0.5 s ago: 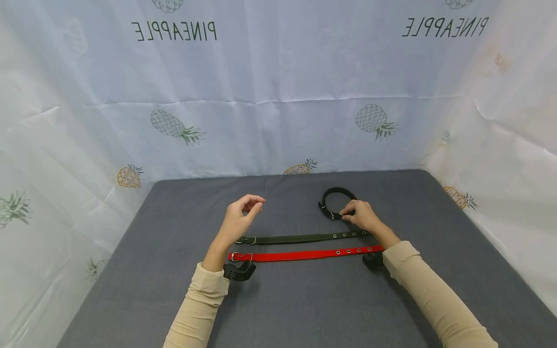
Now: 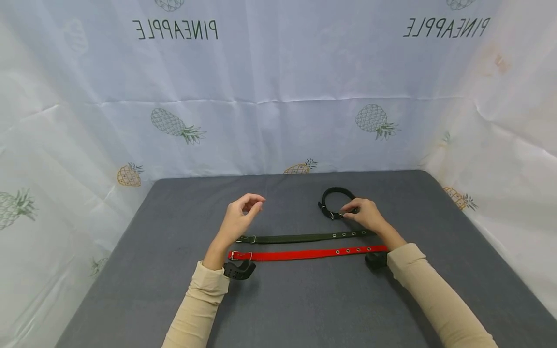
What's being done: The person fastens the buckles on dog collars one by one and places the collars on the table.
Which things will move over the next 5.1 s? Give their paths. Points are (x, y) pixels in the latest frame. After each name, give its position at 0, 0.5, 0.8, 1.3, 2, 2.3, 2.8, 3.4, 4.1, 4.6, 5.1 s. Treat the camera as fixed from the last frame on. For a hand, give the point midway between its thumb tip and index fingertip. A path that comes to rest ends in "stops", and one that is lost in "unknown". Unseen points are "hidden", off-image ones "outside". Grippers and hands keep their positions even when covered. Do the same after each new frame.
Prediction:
dark green dog collar: (306, 238) (306, 238) (306, 238) (306, 238) (307, 235) (308, 233) (309, 223) (304, 202) (303, 203) (300, 206) (297, 214)
left hand: (262, 204) (257, 209) (251, 219) (249, 239) (246, 241) (244, 238) (243, 225) (238, 206) (247, 200) (263, 200) (275, 200)
right hand: (345, 215) (359, 219) (365, 226) (370, 235) (369, 238) (370, 234) (375, 225) (374, 208) (359, 193) (338, 190) (319, 197)

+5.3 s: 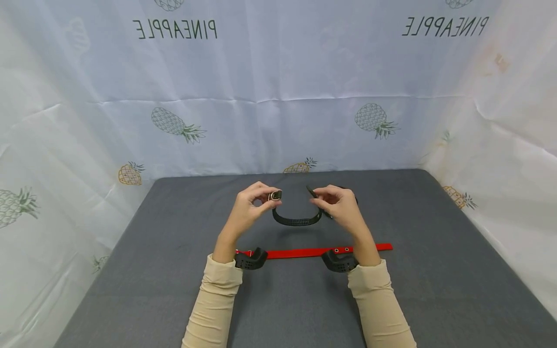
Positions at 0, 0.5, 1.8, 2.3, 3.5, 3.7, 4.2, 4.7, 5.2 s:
left hand: (279, 199) (284, 200) (295, 205) (299, 212) (298, 203) (298, 202) (297, 206) (295, 201) (294, 201)
right hand: (312, 200) (307, 199) (308, 205) (301, 204) (305, 201) (304, 202) (301, 205) (302, 201) (296, 203)

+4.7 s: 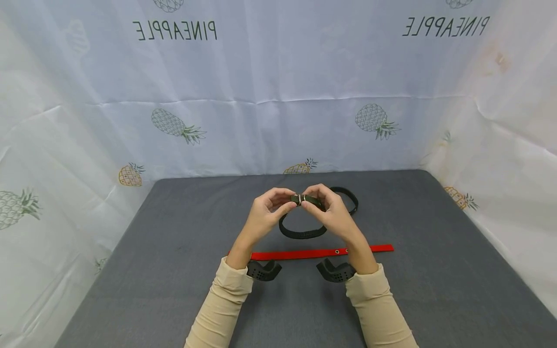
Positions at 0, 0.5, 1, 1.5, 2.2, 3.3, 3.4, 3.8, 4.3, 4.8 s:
left hand: (295, 202) (295, 202) (295, 204) (290, 201) (279, 192) (285, 193) (288, 196) (297, 201) stops

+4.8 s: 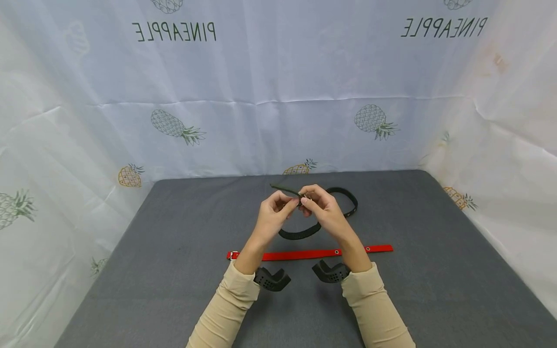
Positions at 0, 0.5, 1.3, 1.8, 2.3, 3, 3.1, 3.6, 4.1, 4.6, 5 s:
right hand: (301, 199) (299, 200) (308, 195) (312, 192) (312, 193) (306, 199) (307, 199) (310, 201) (309, 204) stops

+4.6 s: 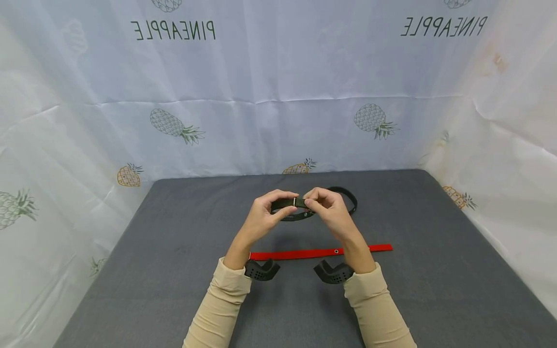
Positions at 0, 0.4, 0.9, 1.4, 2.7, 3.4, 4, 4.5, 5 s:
dark green dog collar: (293, 208) (294, 209) (293, 211) (293, 212) (292, 210) (290, 206) (291, 205) (294, 198) (292, 195)
left hand: (297, 206) (298, 206) (296, 204) (295, 204) (289, 199) (282, 193) (281, 196) (266, 188) (258, 192)
right hand: (307, 208) (306, 207) (306, 202) (306, 204) (309, 200) (310, 205) (308, 203) (310, 198) (304, 195)

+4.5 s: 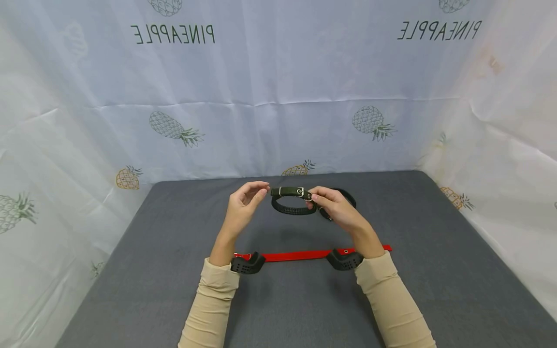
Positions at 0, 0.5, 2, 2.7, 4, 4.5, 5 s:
left hand: (266, 190) (258, 194) (254, 194) (253, 194) (253, 194) (252, 191) (253, 197)
right hand: (309, 200) (303, 197) (293, 201) (289, 208) (286, 215) (291, 211) (307, 209)

